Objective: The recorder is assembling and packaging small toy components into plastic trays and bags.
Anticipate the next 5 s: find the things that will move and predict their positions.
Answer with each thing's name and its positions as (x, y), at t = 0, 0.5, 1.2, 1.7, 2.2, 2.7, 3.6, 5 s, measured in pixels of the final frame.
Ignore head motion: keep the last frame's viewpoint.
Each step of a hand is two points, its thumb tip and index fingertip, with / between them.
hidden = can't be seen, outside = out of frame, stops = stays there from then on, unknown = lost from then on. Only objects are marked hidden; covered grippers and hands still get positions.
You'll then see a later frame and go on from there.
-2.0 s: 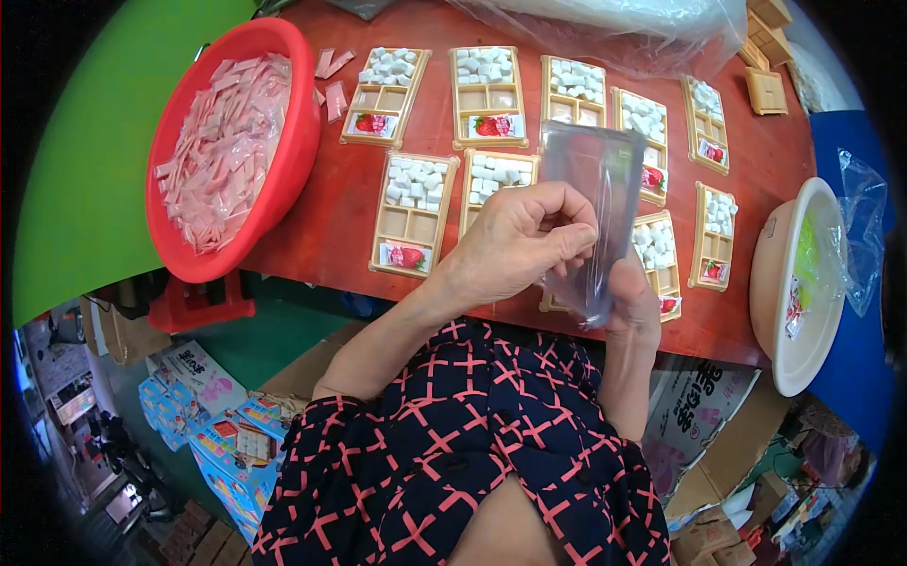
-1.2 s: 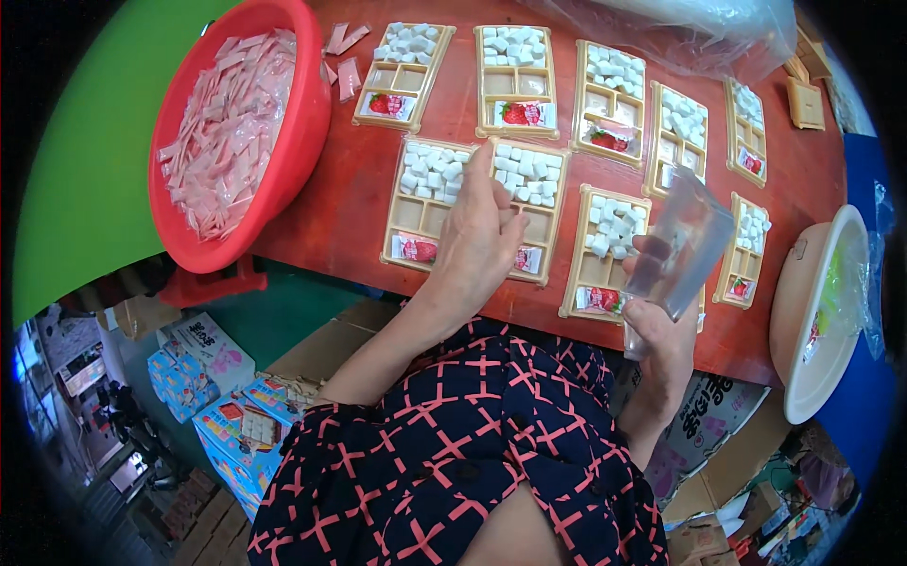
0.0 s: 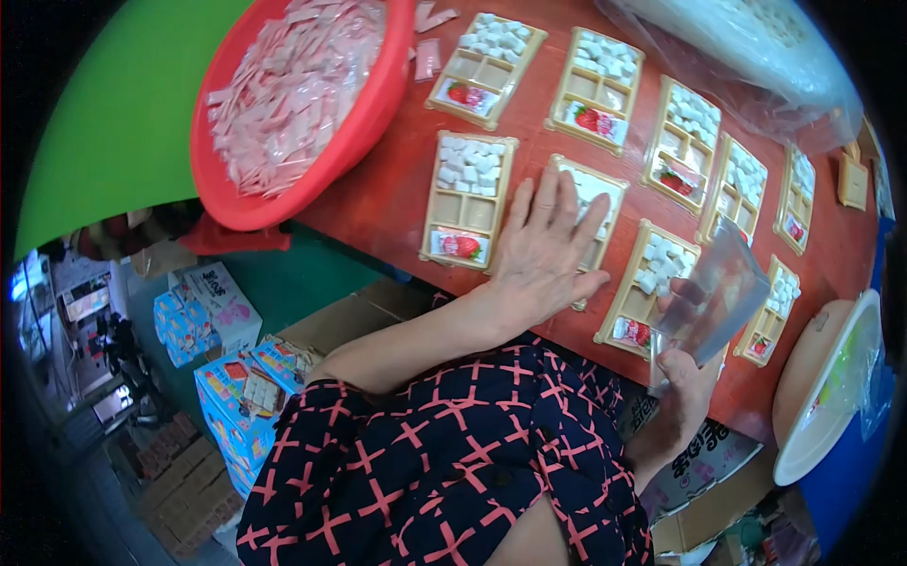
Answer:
stack of clear plastic lids: (711, 300) (705, 317) (740, 337) (755, 379) (749, 379) (745, 373) (672, 316) (719, 330)
tan tray of white pieces: (468, 201) (468, 202) (438, 191) (432, 184) stops
tan tray of white pieces: (574, 231) (564, 227) (564, 227) (567, 226) (510, 214) stops
tan tray of white pieces: (651, 287) (651, 287) (651, 287) (651, 287) (651, 287) (624, 258) (630, 281) (610, 239)
clear plastic lid: (574, 231) (564, 227) (564, 227) (567, 226) (510, 214) stops
clear plastic lid: hidden hidden hidden hidden hidden hidden (659, 309) (613, 240)
left hand: (596, 279)/(600, 199) (498, 203)/(444, 131) (486, 190)/(492, 136) (594, 270)/(619, 211) (586, 298)/(620, 232) (602, 354)/(659, 313) (665, 332)/(662, 336) (601, 242)/(616, 183)
right hand: (670, 353)/(710, 274) (662, 372)/(707, 284) (702, 388)/(734, 312) (722, 414)/(756, 348) (718, 406)/(742, 349) (711, 400)/(738, 342) (667, 405)/(645, 286) (677, 365)/(705, 298)

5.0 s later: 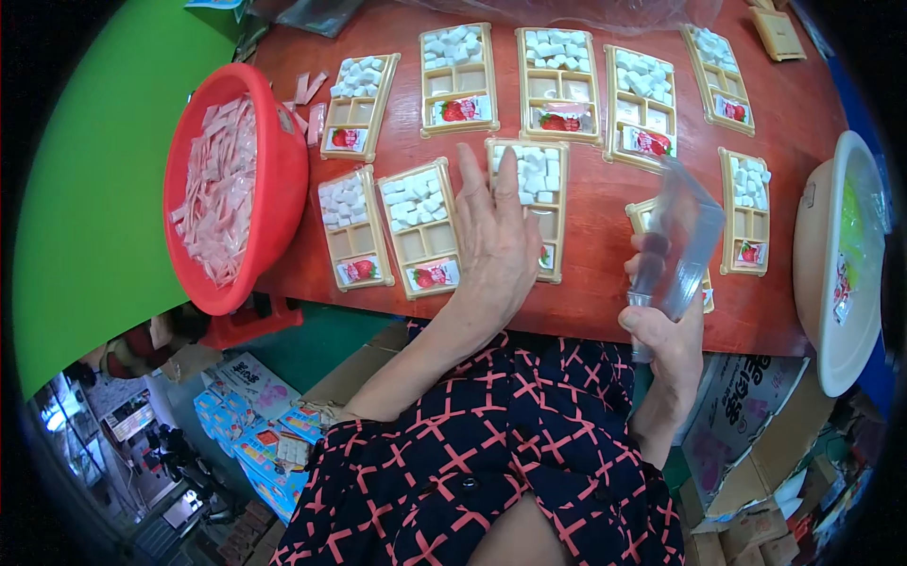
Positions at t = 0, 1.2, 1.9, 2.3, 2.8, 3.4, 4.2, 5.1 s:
stack of clear plastic lids: (675, 255) (721, 285) (735, 297) (731, 294) (679, 268) (722, 272) (711, 254) (743, 293)
tan tray of white pieces: (670, 255) (670, 255) (641, 244) (641, 248) (641, 248) (641, 248) (641, 248) (649, 242)
clear plastic lid: hidden hidden hidden hidden hidden (671, 267) (645, 246) (651, 243)
left hand: (526, 218)/(503, 156) (574, 237)/(601, 195) (621, 291)/(654, 251) (624, 296)/(648, 263) (680, 289)/(682, 277) (671, 287)/(671, 268) (629, 265)/(650, 191) (667, 324)/(694, 265)
right hand: (627, 311)/(655, 227) (677, 313)/(741, 285) (705, 335)/(709, 268) (701, 339)/(706, 267) (682, 374)/(647, 229) (664, 315)/(694, 237) (659, 288)/(714, 234) (693, 317)/(731, 271)

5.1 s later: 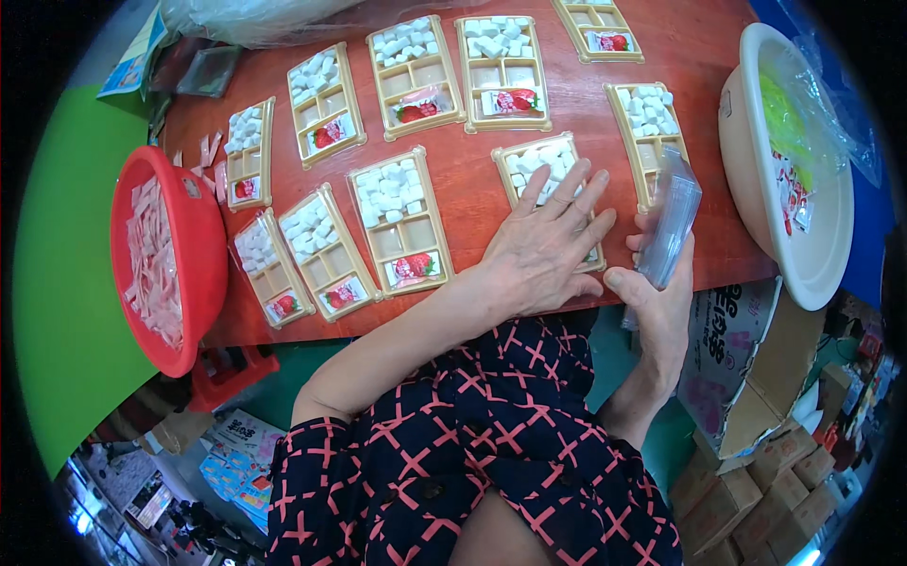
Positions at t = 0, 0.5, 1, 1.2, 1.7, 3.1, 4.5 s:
stack of clear plastic lids: (667, 229) (663, 237) (579, 244) (576, 246) (666, 223) (714, 149) (715, 185)
tan tray of white pieces: (550, 205) (501, 213) stops
clear plastic lid: (550, 205) (501, 213) stops
clear plastic lid: hidden hidden hidden hidden (594, 204) (636, 136) (641, 161)
left hand: (596, 284)/(609, 214) (547, 265)/(554, 200) (580, 269)/(583, 265) (580, 268)/(584, 267) (600, 244)/(593, 215) (633, 152)/(595, 73) (675, 217)/(682, 155)
right hand: (610, 270)/(652, 210) (620, 295)/(638, 218) (570, 338)/(559, 213) (588, 350)/(554, 224) (599, 279)/(655, 203) (692, 169)/(680, 123) (677, 216)/(724, 167)

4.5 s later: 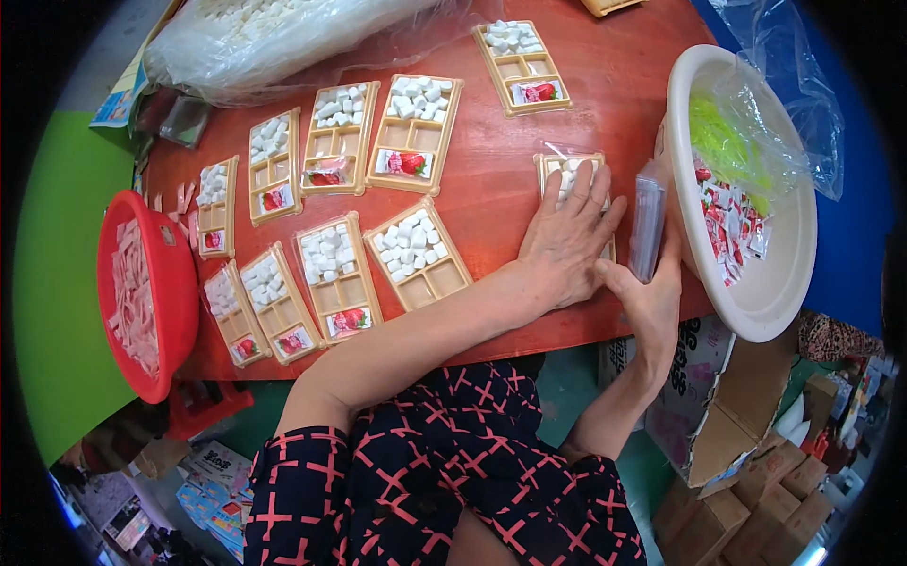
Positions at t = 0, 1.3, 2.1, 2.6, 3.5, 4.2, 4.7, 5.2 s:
stack of clear plastic lids: (648, 226) (662, 263) (287, 226) (240, 243) (291, 192) (366, 195) (389, 196) (404, 201)
clear plastic lid: (575, 208) (580, 218) (543, 234) (543, 234) (543, 234) hidden hidden hidden
clear plastic lid: hidden hidden hidden hidden (264, 212) (224, 193) (231, 194) (234, 195)
left hand: (610, 261)/(617, 198) (615, 239)/(603, 160) (298, 253)/(304, 244) (256, 255)/(266, 254) (268, 230)/(258, 201) (213, 187)/(199, 171) (249, 174)/(202, 165) (251, 182)/(209, 168)
right hand: (603, 262)/(661, 206) (610, 306)/(656, 247) (271, 306)/(302, 223) (201, 304)/(269, 245) (266, 273)/(304, 182) (330, 269)/(376, 179) (356, 270)/(393, 193) (371, 270)/(405, 197)

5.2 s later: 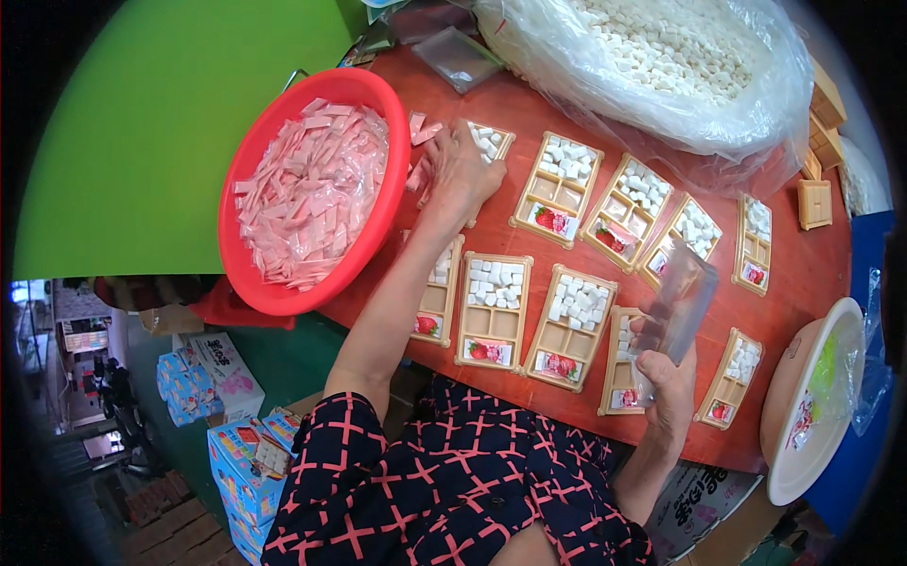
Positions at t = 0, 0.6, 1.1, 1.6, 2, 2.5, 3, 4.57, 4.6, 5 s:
stack of clear plastic lids: (676, 314) (677, 314) (675, 319) (673, 321) (680, 323) (689, 337) (688, 347) (613, 301) (615, 301) (652, 273)
clear plastic lid: (472, 167) (488, 169) (486, 169) (480, 166) (489, 170) (493, 167) (484, 171) stops
left hand: (495, 168)/(458, 121) (518, 170)/(475, 121) (512, 173)/(472, 120) (494, 154)/(456, 105) (528, 166)/(491, 123) (498, 141)/(479, 114) (457, 134)/(461, 129) (618, 316)/(619, 322) (621, 316)/(620, 323) (614, 277)/(607, 238)
right hand: (643, 354)/(659, 301) (644, 353)/(662, 299) (643, 359)/(659, 306) (642, 362)/(658, 307) (651, 362)/(669, 303) (652, 386)/(680, 309) (651, 394)/(678, 322) (635, 364)/(592, 297) (642, 357)/(598, 298) (594, 318)/(632, 266)

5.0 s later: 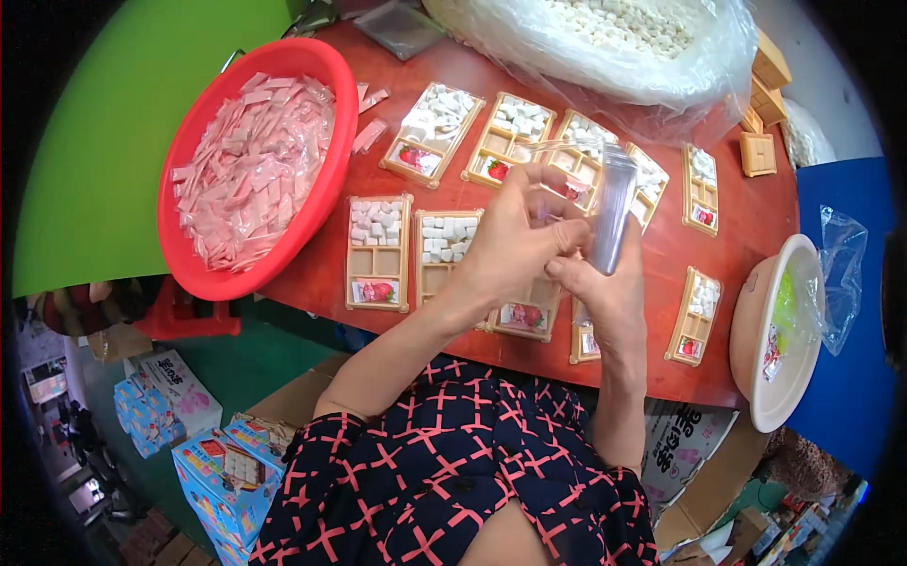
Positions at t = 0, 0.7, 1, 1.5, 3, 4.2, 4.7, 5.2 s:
stack of clear plastic lids: (612, 209) (652, 243) (654, 243) (648, 243) (656, 251) (657, 266) (714, 306) (700, 305)
tan tray of white pieces: (509, 143) (509, 143) (509, 143) (509, 143) (546, 153) (505, 151) stops
tan tray of white pieces: (577, 161) (577, 161) (577, 161) (577, 161) (577, 161) (577, 161) (577, 161) (587, 176)
clear plastic lid: (561, 198) (515, 134) (519, 138) (518, 136) (546, 153) (505, 151) stops
left hand: (575, 214)/(563, 180) (524, 131)/(496, 100) (525, 134)/(498, 98) (524, 130)/(502, 85) (572, 158)/(570, 114) (468, 128)/(455, 86) (461, 127)/(446, 82) (613, 194)/(624, 150)
right hand: (561, 256)/(589, 207) (626, 278)/(630, 227) (630, 276)/(631, 227) (625, 284)/(625, 236) (630, 292)/(631, 242) (632, 313)/(635, 256) (695, 336)/(702, 283) (679, 335)/(685, 284)

